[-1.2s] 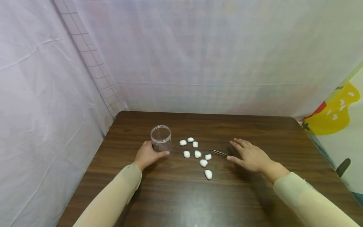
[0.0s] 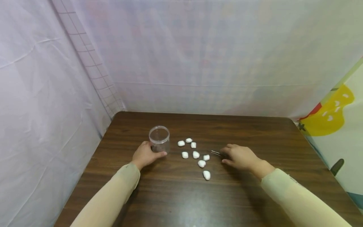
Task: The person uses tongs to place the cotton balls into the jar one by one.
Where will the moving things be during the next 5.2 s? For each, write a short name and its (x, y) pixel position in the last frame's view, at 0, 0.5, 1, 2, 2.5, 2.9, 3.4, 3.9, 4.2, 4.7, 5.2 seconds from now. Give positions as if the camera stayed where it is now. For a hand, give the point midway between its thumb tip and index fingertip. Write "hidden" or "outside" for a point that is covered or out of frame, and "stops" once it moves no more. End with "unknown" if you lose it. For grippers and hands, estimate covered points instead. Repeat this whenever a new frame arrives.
metal tweezers: (219, 154) (218, 154) (218, 153) (221, 152) (218, 153) (217, 155) (215, 157) (215, 157) (214, 156) (215, 154) (208, 144)
white cotton ball: (206, 158) (206, 158) (206, 158) (206, 158) (206, 158) (206, 158) (206, 158) (206, 158) (206, 158) (208, 156) (200, 145)
right hand: (226, 155) (225, 155) (226, 154) (230, 153) (228, 155) (227, 155) (225, 156) (224, 156) (224, 156) (226, 154) (218, 142)

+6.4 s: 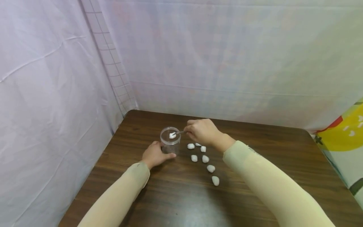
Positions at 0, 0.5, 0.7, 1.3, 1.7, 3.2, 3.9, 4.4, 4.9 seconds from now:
metal tweezers: (180, 132) (183, 133) (191, 132) (220, 161) (222, 165) (220, 167) (220, 166) (221, 164) (220, 157)
white cotton ball: (172, 136) (167, 152) stops
white cotton ball: (211, 168) (211, 168) (211, 168) (211, 168) (211, 168) (211, 168) (211, 168) (212, 166) (211, 160)
right hand: (191, 132) (193, 132) (202, 133) (231, 160) (233, 164) (230, 167) (230, 166) (231, 163) (230, 157)

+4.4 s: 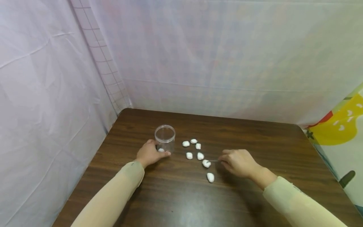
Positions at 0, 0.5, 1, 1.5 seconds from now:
metal tweezers: (215, 161) (214, 155) (203, 138) (184, 125)
white cotton ball: (206, 163) (205, 158) (194, 141) (176, 127)
right hand: (225, 161) (224, 155) (214, 139) (195, 125)

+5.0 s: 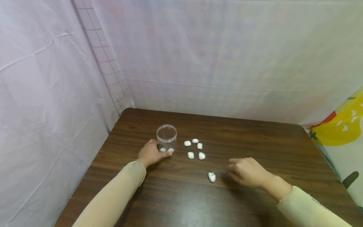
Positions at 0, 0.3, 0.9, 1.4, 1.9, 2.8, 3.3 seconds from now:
metal tweezers: (221, 172) (221, 173) (221, 172) (220, 173) (219, 171) (202, 142) (186, 125)
white cotton ball: (212, 177) (212, 177) (212, 177) (211, 178) (211, 176) (194, 147) (179, 130)
right hand: (232, 171) (232, 172) (230, 171) (229, 172) (229, 170) (213, 141) (198, 126)

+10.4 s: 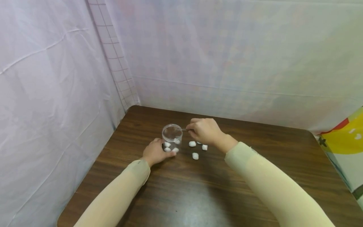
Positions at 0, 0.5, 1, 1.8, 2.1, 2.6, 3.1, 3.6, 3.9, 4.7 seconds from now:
metal tweezers: (183, 130) (189, 128) (210, 143) (204, 153) (204, 154) (204, 155) (204, 154) (210, 153) (212, 150) (202, 130)
white cotton ball: (195, 156) (195, 156) (195, 156) (195, 156) (195, 156) (195, 156) (196, 156) (201, 154) (203, 151) (193, 131)
right hand: (193, 130) (200, 129) (219, 144) (214, 154) (213, 155) (213, 155) (213, 154) (219, 153) (222, 150) (212, 130)

